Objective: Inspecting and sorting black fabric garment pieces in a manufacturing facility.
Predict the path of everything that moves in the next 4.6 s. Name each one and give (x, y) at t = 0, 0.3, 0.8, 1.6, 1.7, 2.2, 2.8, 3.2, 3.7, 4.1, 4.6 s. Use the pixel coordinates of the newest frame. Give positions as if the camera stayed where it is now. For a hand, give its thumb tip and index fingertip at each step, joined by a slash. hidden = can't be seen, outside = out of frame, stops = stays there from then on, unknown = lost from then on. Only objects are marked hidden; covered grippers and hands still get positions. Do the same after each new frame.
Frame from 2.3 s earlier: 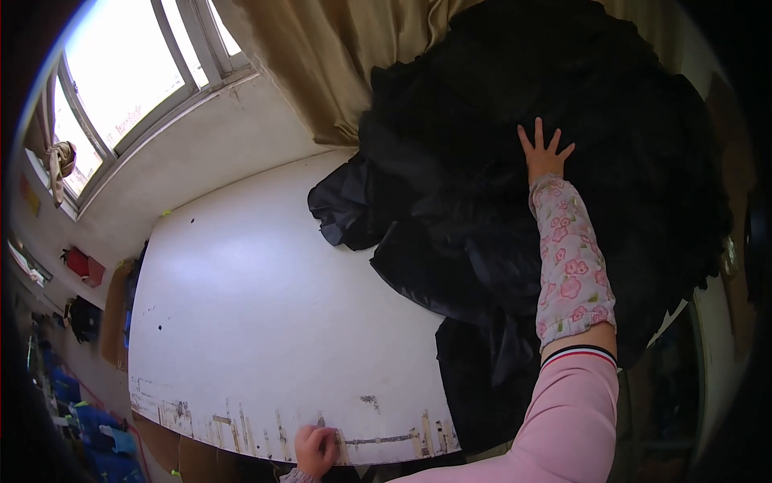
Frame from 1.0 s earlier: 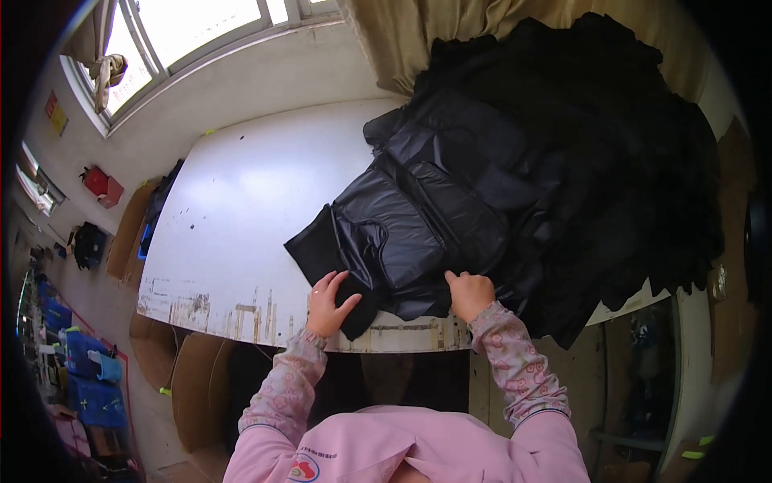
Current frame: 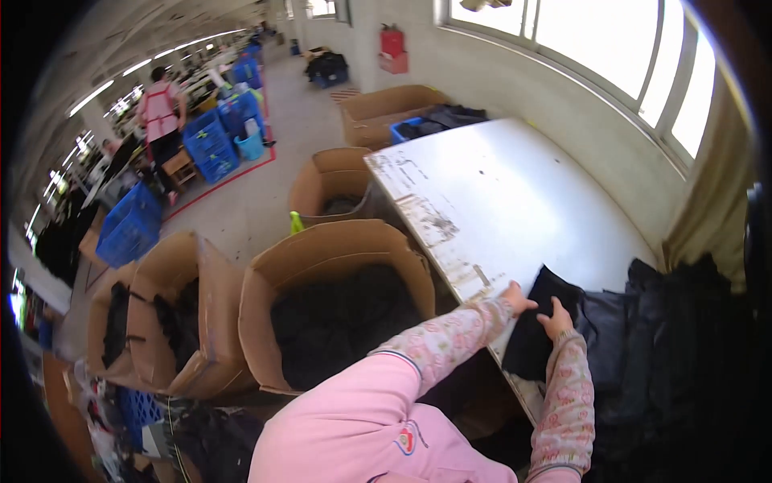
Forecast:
black fabric panel with mesh ends: (579, 344) (563, 331) (584, 288) (552, 359) (564, 372) (545, 361) (546, 361) (557, 359) (566, 348) (552, 345) (520, 317)
left hand: (532, 307)/(514, 287) (550, 283)/(555, 278) (639, 280)/(640, 207) (588, 323)/(588, 315) (568, 373)/(577, 352) (556, 331)/(573, 321) (568, 300)/(577, 300) (531, 253)/(534, 262) (479, 372)/(501, 376) (522, 363)/(535, 368) (487, 271)/(524, 277)
right hand: (540, 318)/(553, 299) (572, 309)/(585, 282) (629, 294)/(639, 280) (610, 351)/(612, 340) (668, 344)/(676, 329) (632, 338)/(649, 315) (611, 356)/(609, 350) (643, 334)/(636, 333) (661, 300)/(644, 292) (615, 311)/(610, 305) (591, 346)/(598, 350)

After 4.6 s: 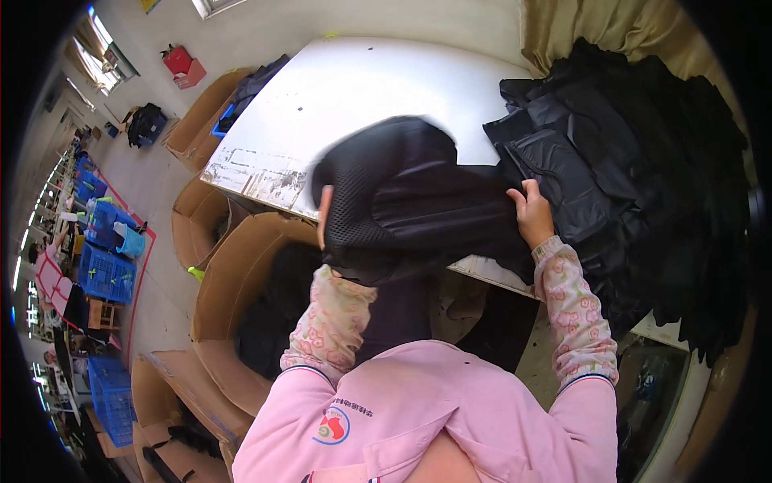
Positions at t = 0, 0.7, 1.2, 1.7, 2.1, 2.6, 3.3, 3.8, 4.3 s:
black fabric panel with mesh ends: (416, 205) (447, 219) (355, 168) (383, 159) (379, 195) (361, 188) stops
black fabric panel with mesh ends: (557, 181) (557, 181) (557, 181) (557, 181) (557, 181) (577, 176) (536, 232) (490, 210) (514, 314)
left hand: (332, 192)/(374, 171) (321, 190)/(338, 188) (401, 217)/(413, 216) (288, 177)/(294, 179) (403, 228)/(402, 193) (410, 235)/(407, 204) (553, 122)/(542, 115) (497, 46)/(506, 40) (491, 35)/(495, 36)
right hand: (513, 189)/(524, 188) (566, 173)/(556, 172) (317, 25)/(327, 9) (473, 122)/(463, 93) (477, 201)/(484, 190) (581, 203)/(590, 194) (608, 167)/(622, 136) (516, 241)/(538, 219) (446, 289)/(450, 258)

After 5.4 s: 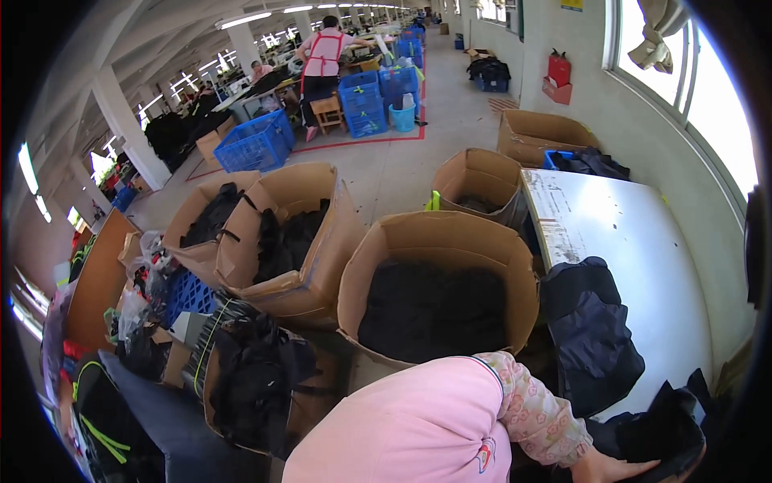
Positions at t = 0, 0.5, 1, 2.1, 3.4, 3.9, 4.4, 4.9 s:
black fabric panel with mesh ends: (639, 441) (601, 417) (604, 475) (666, 447) (638, 426) (653, 331) (691, 341) (603, 349)
left hand: outside/(657, 464) (652, 386)/(664, 381) outside (670, 361)/(661, 385) (632, 319)/(629, 333) (600, 344)/(599, 359) (604, 284)/(608, 284) (607, 293)/(617, 279)

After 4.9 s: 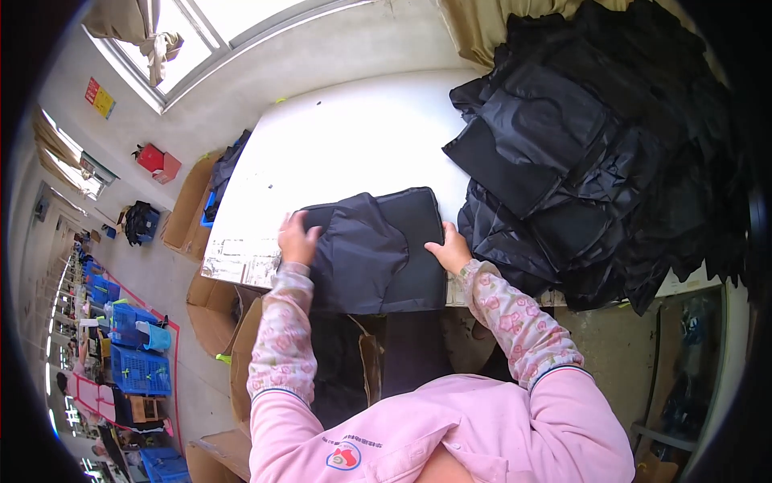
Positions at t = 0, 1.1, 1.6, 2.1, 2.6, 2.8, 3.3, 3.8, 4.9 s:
black fabric panel with mesh ends: (372, 250) (354, 257) stops
left hand: (318, 229)/(306, 215) (413, 280)/(400, 247) unknown
right hand: (428, 245)/(444, 224) (403, 198)/(408, 195) (406, 192)/(416, 192) (410, 199)/(402, 197) (397, 203)/(389, 196) (418, 182)/(419, 183) (404, 202)/(398, 197) (434, 184)/(437, 179) (487, 163)/(490, 152)

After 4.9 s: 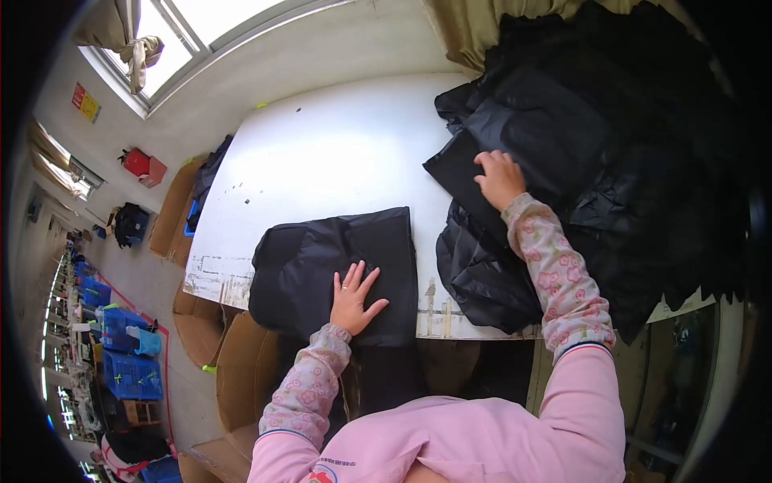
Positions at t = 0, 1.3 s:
black fabric panel with mesh ends: (519, 151) (481, 235)
left hand: (388, 303)/(379, 270) (488, 132)/(486, 92)
right hand: (481, 180)/(485, 168) (556, 238)/(564, 188)

